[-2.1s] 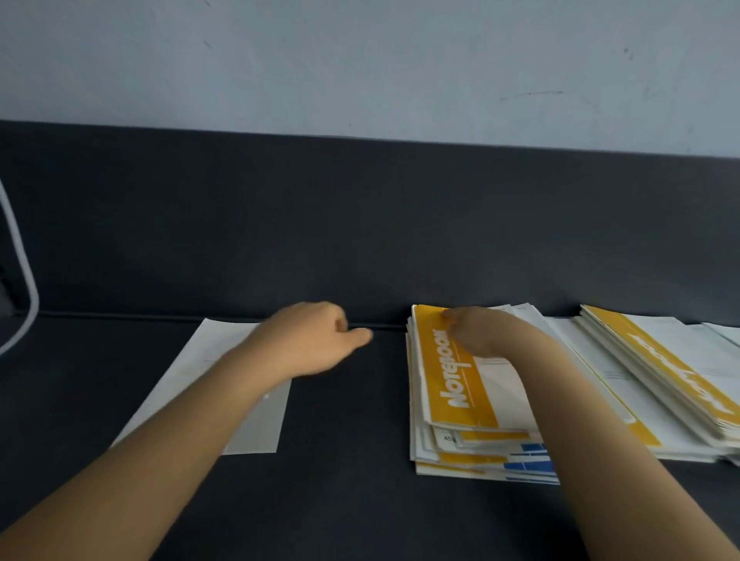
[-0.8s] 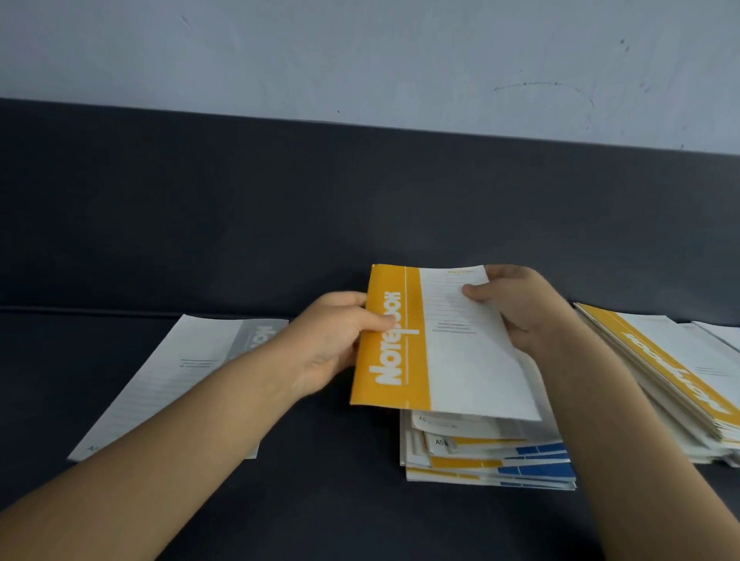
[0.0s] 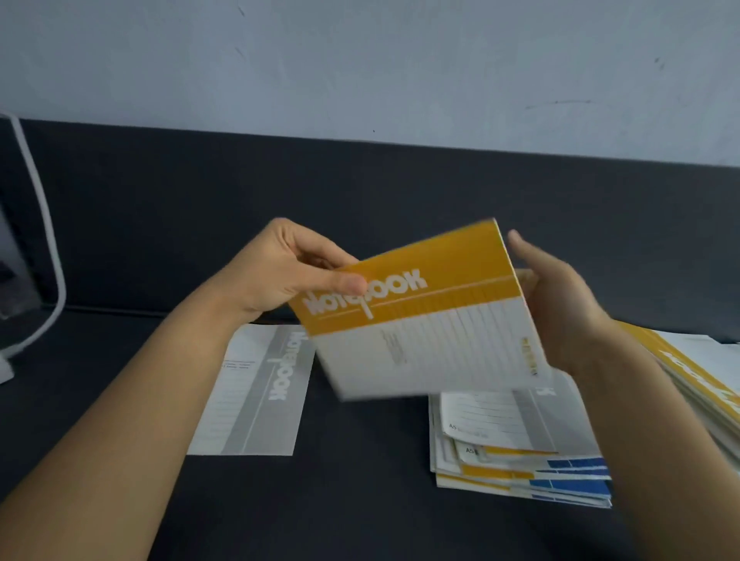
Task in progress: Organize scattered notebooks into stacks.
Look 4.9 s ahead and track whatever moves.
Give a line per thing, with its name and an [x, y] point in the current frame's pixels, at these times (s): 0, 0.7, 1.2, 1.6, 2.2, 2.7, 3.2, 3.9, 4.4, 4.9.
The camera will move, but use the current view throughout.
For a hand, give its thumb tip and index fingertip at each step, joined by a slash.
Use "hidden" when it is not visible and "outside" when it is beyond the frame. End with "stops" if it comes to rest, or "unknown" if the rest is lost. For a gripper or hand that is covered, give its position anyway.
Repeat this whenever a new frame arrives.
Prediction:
yellow and white notebook: [422, 318] [427, 292] [395, 327] [357, 296] [362, 367] [363, 388] [360, 387] [351, 418] stops
gray and white notebook: [515, 416] [515, 416] [515, 416] [515, 416] [515, 416] [515, 416] [502, 379] [392, 336] [224, 340] [189, 379]
left hand: [362, 289]/[372, 275] [357, 272]/[350, 258] [359, 310]/[375, 299] [343, 236]/[356, 237] [351, 347]/[324, 315] [361, 369]/[323, 330] [347, 378]/[311, 330] [361, 326]/[371, 299] [269, 342]/[246, 300] [295, 337]/[284, 311]
right hand: [497, 232]/[485, 293] [417, 311]/[407, 289] [422, 302]/[447, 235] [391, 295]/[410, 271] [397, 332]/[417, 295] [411, 371]/[416, 332] [450, 365]/[518, 332] [413, 329]/[441, 297] [283, 341]/[299, 335] [347, 344]/[369, 319]

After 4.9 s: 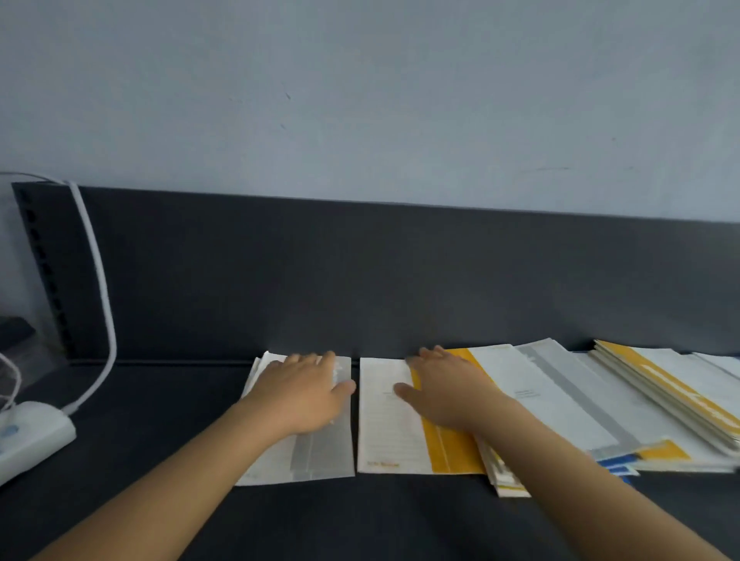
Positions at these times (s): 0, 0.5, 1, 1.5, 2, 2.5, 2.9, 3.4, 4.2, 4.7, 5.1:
gray and white notebook: [303, 422] [315, 404] [315, 404] [315, 404] [315, 404] [315, 404] hidden hidden hidden hidden hidden
yellow and white notebook: [526, 399] [528, 396] [476, 398] [419, 404] [423, 426] stops
gray and white notebook: hidden hidden [624, 418] [624, 418] [576, 414] [470, 376] [294, 422] [318, 417] stops
yellow and white notebook: hidden hidden hidden hidden hidden [548, 394] [548, 394] [548, 394] [523, 395] [528, 390] [472, 331]
left hand: [352, 376]/[330, 351] [473, 393]/[466, 371] [435, 328]/[418, 300] [387, 384]/[355, 353] [487, 387]/[468, 387] [397, 356]/[402, 341] [300, 412]/[261, 386] [450, 395]/[427, 366] [518, 393]/[486, 354] [505, 389]/[506, 370] [449, 327]/[451, 323]
right hand: [396, 378]/[405, 354] [512, 383]/[521, 360] [445, 340]/[450, 342] [446, 362]/[455, 325] [509, 370]/[514, 356] [452, 362]/[455, 337] [319, 406]/[321, 407] [500, 371]/[518, 377] [507, 367]/[519, 370] [556, 359]/[560, 370] [528, 345]/[523, 322]

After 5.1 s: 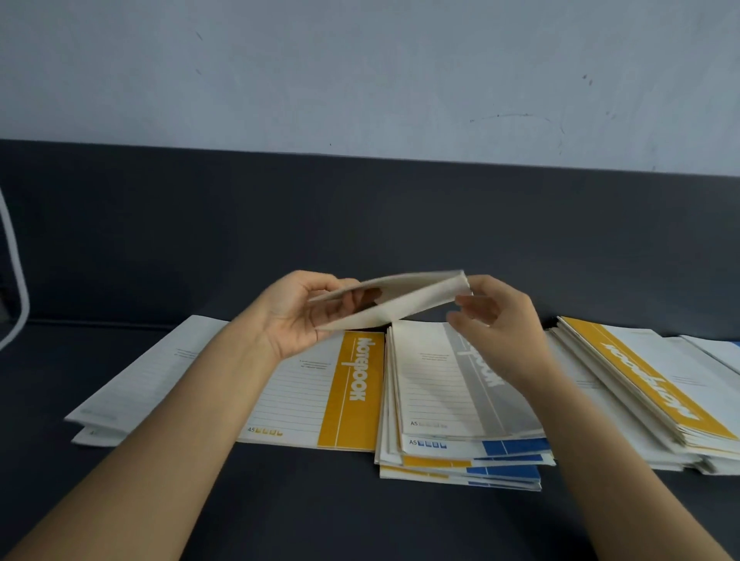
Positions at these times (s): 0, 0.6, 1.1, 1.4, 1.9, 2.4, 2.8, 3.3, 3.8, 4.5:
yellow and white notebook: [393, 298] [367, 347] [371, 337] [331, 379] [313, 387] [305, 395] stops
gray and white notebook: [457, 379] [457, 379] [457, 379] [457, 379] [450, 376] [413, 382] [244, 339] [165, 379] [181, 372] [181, 372]
yellow and white notebook: hidden hidden hidden hidden hidden [499, 386] [499, 386] [499, 386] [499, 386] [455, 380]
left hand: [351, 291]/[366, 288] [375, 319]/[390, 314] [320, 322]/[336, 317] [309, 350]/[324, 335] [325, 395]/[329, 336] [395, 346]/[378, 297] [261, 312]/[257, 303] [214, 357]/[201, 337] [330, 339]/[305, 303] [424, 439]/[416, 346]
right hand: [451, 315]/[442, 288] [351, 293]/[332, 253] [380, 310]/[380, 304] [339, 376]/[329, 358] [440, 355]/[480, 344] [418, 350]/[452, 346] [303, 350]/[322, 322] [224, 360]/[244, 359] [432, 339]/[449, 328] [430, 334]/[449, 320]

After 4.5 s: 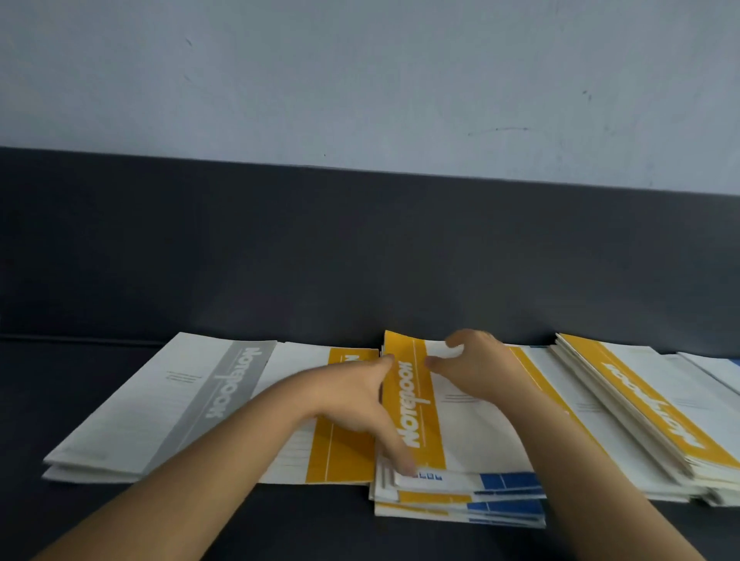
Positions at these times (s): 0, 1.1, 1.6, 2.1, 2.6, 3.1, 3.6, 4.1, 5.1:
yellow and white notebook: [453, 403] [354, 374] [295, 416] stops
gray and white notebook: hidden [455, 445] [455, 445] [430, 405] [341, 348] [186, 402] [173, 393] stops
blue and white notebook: hidden hidden [435, 423] [435, 423] [435, 423] [435, 423] [435, 423] [392, 401] [457, 425]
stack of mixed notebooks: [460, 509] [460, 509] [460, 509] [460, 509] [460, 509] [460, 509] [460, 509] [460, 509] [426, 508]
left hand: [422, 471]/[412, 366] [323, 319]/[308, 282] [303, 355]/[276, 335] [378, 370]/[365, 368] [325, 309]/[317, 282] [200, 392]/[186, 351] [343, 363]/[329, 354] [376, 360]/[361, 309] [372, 402]/[373, 362]
right hand: [426, 353]/[446, 338] [390, 329]/[387, 345] [357, 389]/[391, 355] [390, 350]/[417, 338] [367, 336]/[377, 331] [180, 390]/[234, 368] [400, 353]/[416, 356] [404, 359]/[412, 370] [358, 420]/[366, 354]

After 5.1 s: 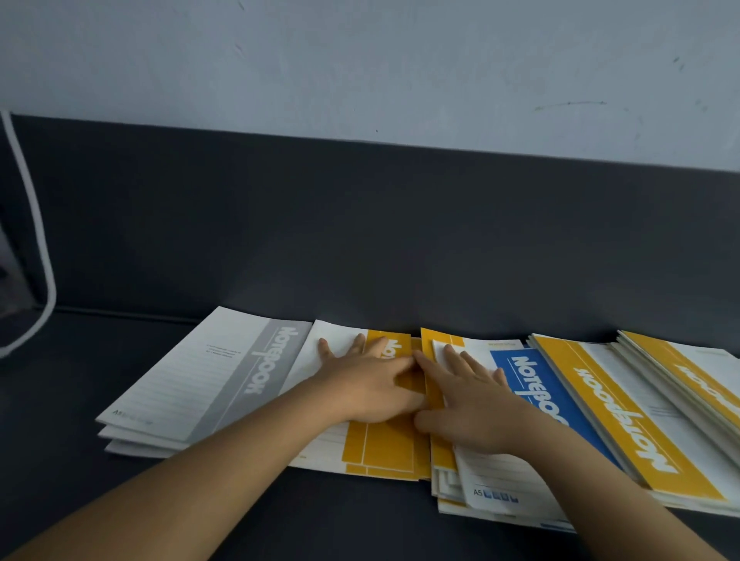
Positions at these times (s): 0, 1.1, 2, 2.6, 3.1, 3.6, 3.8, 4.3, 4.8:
yellow and white notebook: [353, 399] [339, 393] [336, 387] [332, 382] stops
gray and white notebook: [220, 372] [208, 372] [205, 372] [200, 376] stops
blue and white notebook: [520, 422] [566, 435] [620, 432] [587, 439] [471, 416] [474, 438] stops
yellow and white notebook: [445, 347] [494, 351] [544, 349] [565, 381] [586, 412] [592, 396] [524, 388] [322, 391] [343, 346]
stack of mixed notebooks: [497, 509] [531, 504] [708, 526] stops
left hand: [423, 392]/[421, 351] [430, 389]/[417, 344] [443, 364]/[435, 332] [545, 392]/[521, 344] [452, 386]/[431, 325] [512, 320]/[493, 342] [479, 332]/[493, 339] [333, 333]/[347, 318] [274, 336]/[289, 319]
right hand: [411, 410]/[415, 342] [462, 416]/[446, 356] [571, 352]/[598, 318] [549, 360]/[528, 345] [509, 397]/[539, 373] [547, 325]/[574, 364] [480, 321]/[485, 362] [370, 313]/[403, 241] [401, 301]/[402, 311]

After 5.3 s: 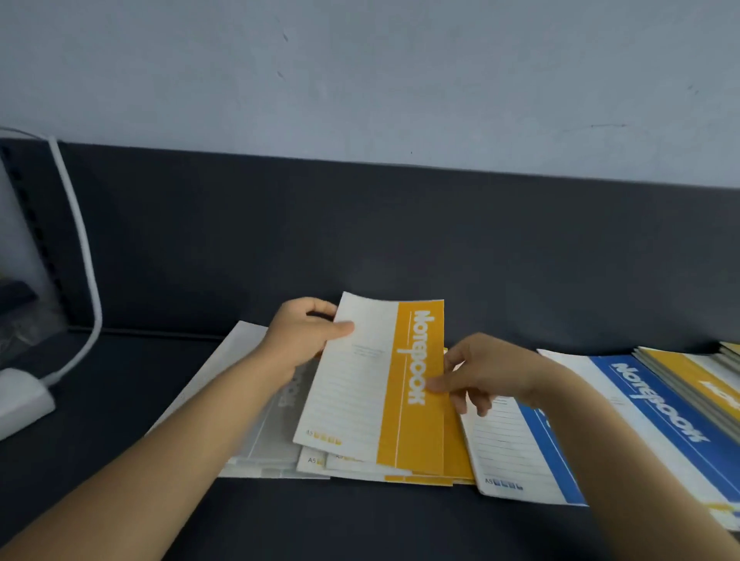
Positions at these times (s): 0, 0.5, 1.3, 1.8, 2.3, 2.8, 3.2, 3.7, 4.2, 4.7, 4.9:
yellow and white notebook: [379, 382] [392, 411] [392, 411] [392, 411] [392, 411] [392, 411] [392, 411] hidden hidden hidden hidden
blue and white notebook: [647, 416] [647, 416] [536, 400] [503, 425] [520, 428] stops
yellow and white notebook: hidden hidden [686, 446] [686, 446] [667, 437] [582, 408] [368, 377] [396, 402] stops
left hand: [353, 331]/[340, 318] [414, 366]/[392, 328] [529, 371]/[523, 317] [543, 413]/[483, 368] [543, 380]/[502, 337] [437, 283]/[427, 323] [368, 366]/[367, 354] [372, 378]/[352, 359] [386, 363]/[356, 350] [413, 392]/[373, 339] [480, 406]/[447, 364]
right hand: [424, 383]/[437, 399] [463, 355]/[480, 361] [600, 374]/[578, 357] [579, 401]/[609, 401] [589, 388]/[611, 388] [561, 313]/[533, 321] [424, 364]/[398, 357] [430, 382]/[435, 356] [428, 383]/[435, 357] [458, 367]/[459, 335] [547, 365]/[551, 335]

